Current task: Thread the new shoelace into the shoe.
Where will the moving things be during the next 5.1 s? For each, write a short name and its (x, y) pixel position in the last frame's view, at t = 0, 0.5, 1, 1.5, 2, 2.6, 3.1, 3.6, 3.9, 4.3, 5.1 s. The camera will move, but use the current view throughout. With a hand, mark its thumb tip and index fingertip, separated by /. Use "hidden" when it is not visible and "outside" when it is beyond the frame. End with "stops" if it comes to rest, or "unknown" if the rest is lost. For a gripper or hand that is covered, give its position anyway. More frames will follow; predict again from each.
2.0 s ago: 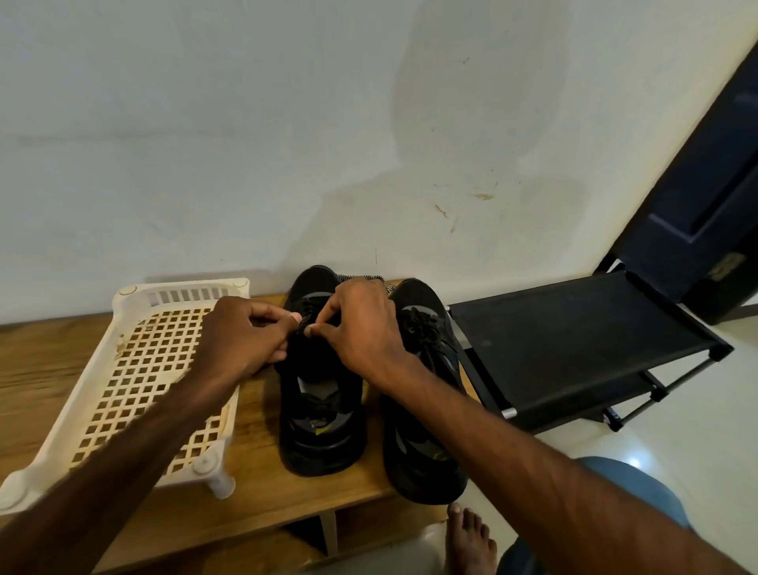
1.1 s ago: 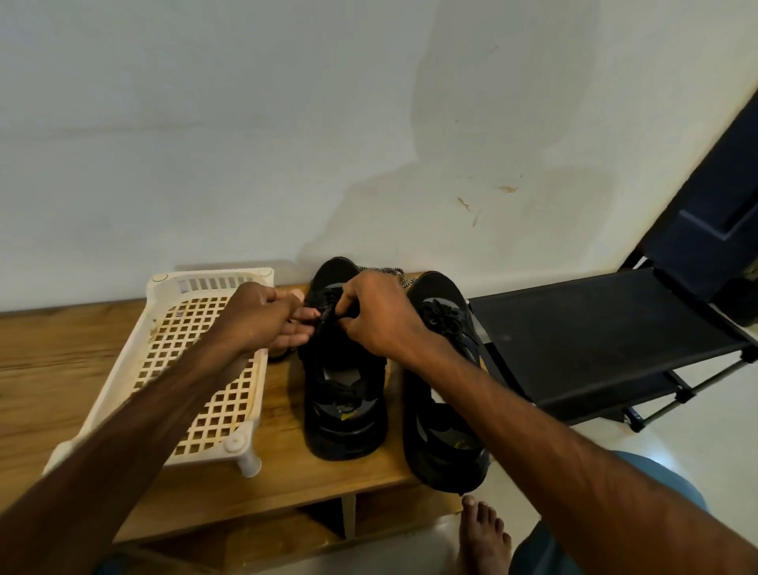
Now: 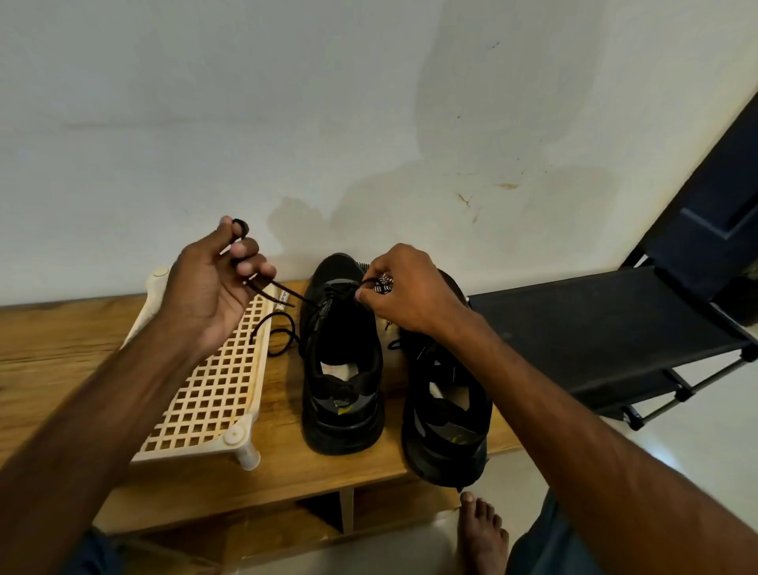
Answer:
black shoelace: (296, 295) (306, 292) (304, 264) (289, 335) (323, 310) (304, 259) (324, 299) (358, 282) (363, 281) (362, 281) (351, 304)
left hand: (234, 217)/(241, 231) (312, 311)/(306, 285) (292, 250)/(300, 235) (303, 272)/(318, 287) (311, 309)/(319, 312) (304, 249)/(302, 216) (279, 240)/(271, 283) (356, 282)/(359, 262) (345, 276)/(344, 264) (339, 272)/(337, 256) (342, 301)/(345, 296)
right hand: (360, 290)/(364, 291) (357, 284)/(354, 284) (353, 316)/(348, 291) (356, 316)/(349, 291) (354, 315)/(349, 290) (319, 281)/(306, 286) (386, 279)/(380, 282) (377, 284)/(365, 282) (379, 279)/(379, 282) (379, 279)/(383, 285) (357, 314)/(359, 309)

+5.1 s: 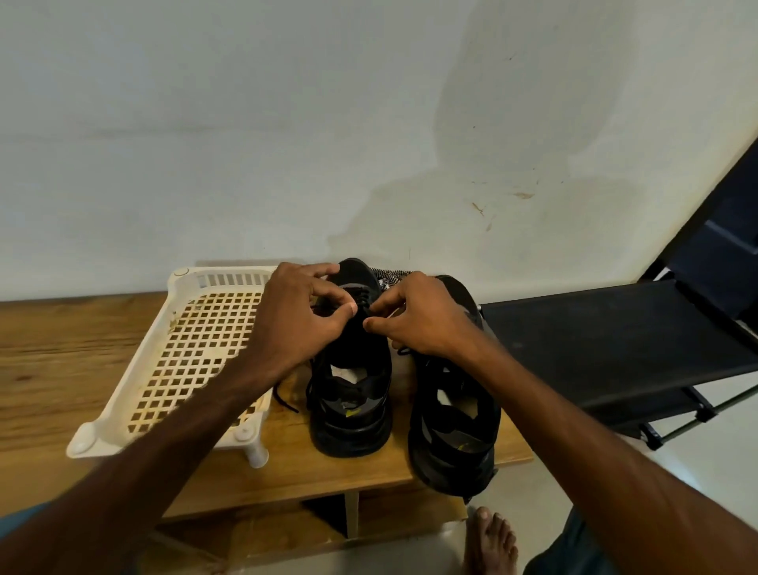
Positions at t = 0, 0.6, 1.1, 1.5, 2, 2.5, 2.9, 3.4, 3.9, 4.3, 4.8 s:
black shoelace: (361, 308) (364, 308) (361, 302) (366, 301) (379, 288) (318, 285) (386, 277) (373, 291) (387, 287) (377, 257) (388, 252)
left hand: (353, 305)/(356, 300) (357, 313)/(360, 311) (363, 318)/(368, 314) (364, 309)/(364, 304) (357, 317)/(363, 303) (290, 242)/(294, 238) (342, 293)/(348, 292) (349, 306)/(353, 295) (349, 311)/(336, 309) (346, 312)/(333, 313) (375, 291)/(387, 311)
right hand: (367, 319)/(369, 314) (374, 314)/(373, 310) (373, 315)/(373, 310) (382, 302)/(376, 306) (403, 260)/(397, 283) (391, 318)/(383, 318) (416, 229)/(406, 228) (378, 280)/(388, 303) (396, 254)/(403, 294) (395, 228)/(370, 234) (405, 219)/(384, 214)

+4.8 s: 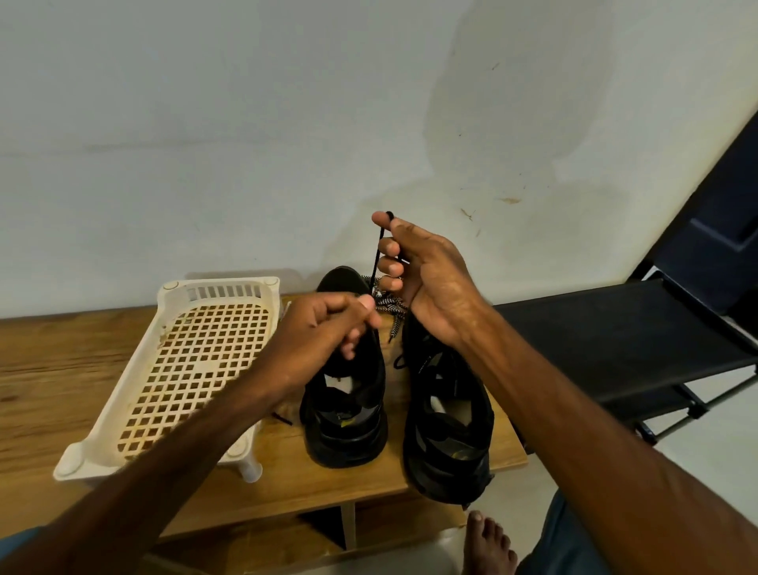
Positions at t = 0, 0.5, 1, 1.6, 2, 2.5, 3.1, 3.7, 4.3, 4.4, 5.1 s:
black shoelace: (378, 261) (368, 308) (348, 298) (353, 308) (351, 310) (340, 321) (333, 324) (334, 323) (334, 325) (332, 325) (347, 307)
left hand: (366, 300)/(378, 320) (332, 298)/(325, 307) (333, 297)/(336, 298) (347, 329)/(335, 318) (336, 321)/(325, 327) (336, 323)/(326, 324) (335, 323)/(326, 322) (324, 323)/(329, 321) (324, 328)/(331, 322) (323, 326)/(329, 323) (310, 297)/(320, 298)
right hand: (393, 228)/(373, 223) (410, 287)/(423, 290) (362, 288)/(355, 288) (366, 301)/(361, 297) (365, 307)/(362, 303) (349, 322)/(345, 319) (346, 330)/(343, 329) (335, 332)/(342, 331) (341, 331)/(343, 330) (339, 333)/(344, 330) (368, 272)/(373, 281)

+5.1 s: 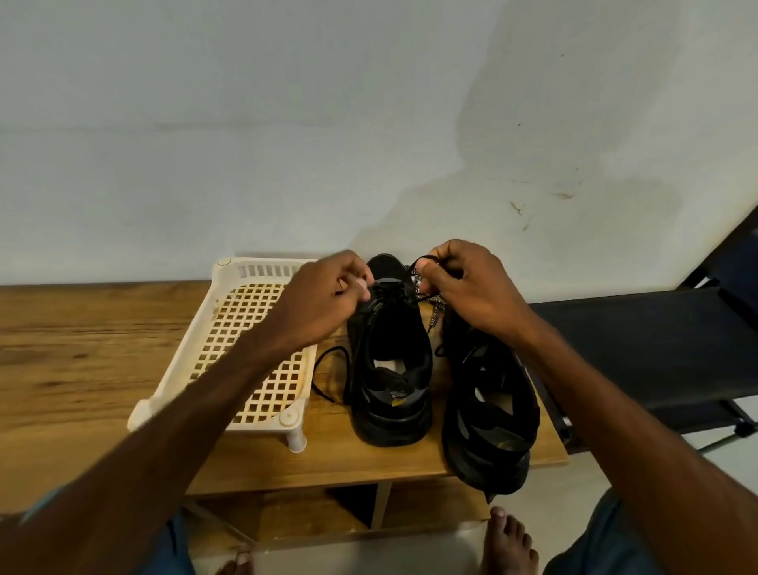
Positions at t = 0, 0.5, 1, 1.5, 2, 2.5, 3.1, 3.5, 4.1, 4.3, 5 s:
black shoelace: (397, 293) (361, 296) (339, 283) (359, 288) (355, 323) (369, 322) (351, 302) (370, 298) (372, 297) (371, 300) (337, 221)
left hand: (360, 281)/(370, 282) (373, 299)/(355, 296) (367, 275)/(362, 267) (351, 265)/(356, 277) (364, 281)/(358, 304) (371, 327)/(370, 325) (354, 267)/(360, 278) (371, 253)/(385, 243) (359, 278)/(361, 276) (358, 292)/(366, 300) (294, 213)/(292, 208)
right hand: (420, 259)/(423, 269) (388, 323)/(394, 299) (400, 324)/(398, 298) (403, 326)/(401, 298) (403, 326)/(400, 298) (403, 326)/(399, 299) (401, 327)/(398, 298) (380, 275)/(365, 283) (413, 286)/(408, 301) (410, 292)/(407, 300) (401, 257)/(403, 257)

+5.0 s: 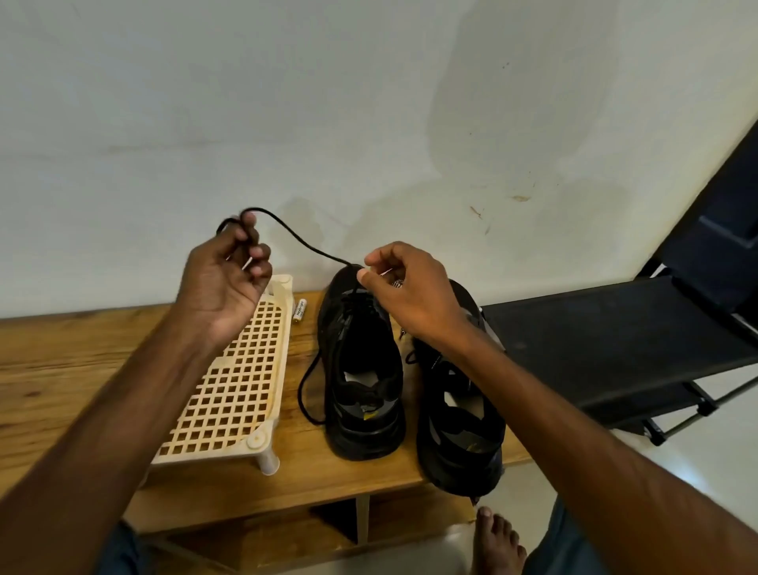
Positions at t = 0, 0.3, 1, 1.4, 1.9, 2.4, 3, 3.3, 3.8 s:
black shoelace: (296, 237) (346, 274) (336, 291) (359, 308) (369, 301) (372, 319) (376, 320) stops
left hand: (252, 232)/(248, 226) (348, 268)/(350, 269) (303, 271)/(303, 275) (322, 286)/(298, 258) (366, 297)/(369, 289) (368, 323)/(368, 315) (374, 326)/(377, 320) (378, 323)/(377, 318) (380, 327)/(379, 316)
right hand: (363, 268)/(366, 268) (346, 267)/(343, 300) (396, 288)/(389, 284) (385, 301)/(398, 304) (378, 295)/(378, 298) (377, 321)/(381, 320) (383, 321)/(386, 322) (387, 313)/(387, 319) (391, 315)/(389, 322)

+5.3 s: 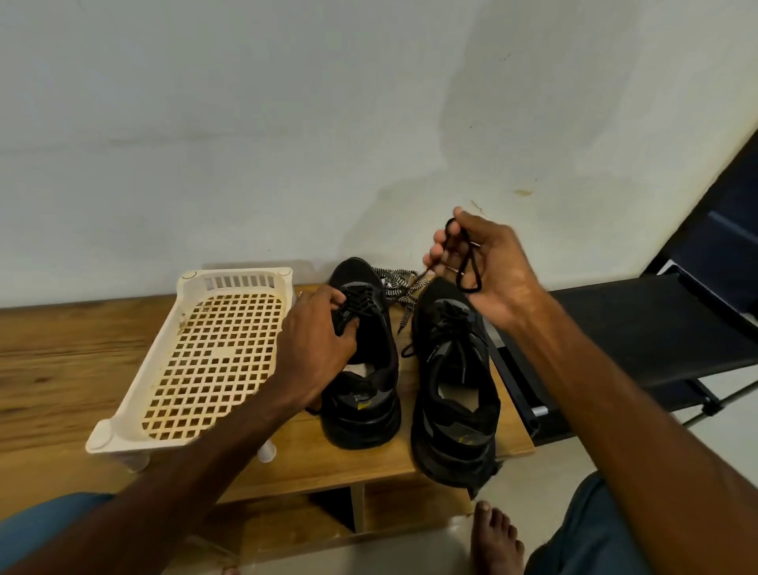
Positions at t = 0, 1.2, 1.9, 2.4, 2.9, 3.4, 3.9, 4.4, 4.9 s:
black shoelace: (432, 268) (356, 300) (335, 232) (333, 262) (354, 304) (369, 305) (360, 295) (361, 292) (354, 294)
left hand: (357, 319)/(343, 295) (313, 257)/(331, 262) (336, 212)/(359, 239) (287, 210)/(318, 240) (279, 276)/(303, 273) (367, 300)/(366, 298) (357, 278)/(350, 297) (355, 292)/(356, 304) (358, 294)/(361, 283)
right hand: (452, 213)/(449, 233) (391, 253)/(389, 287) (397, 210)/(372, 252) (353, 258)/(359, 291) (397, 286)/(410, 312) (357, 337)/(375, 310) (365, 323)/(362, 296) (371, 284)/(374, 300) (358, 286)/(364, 297)

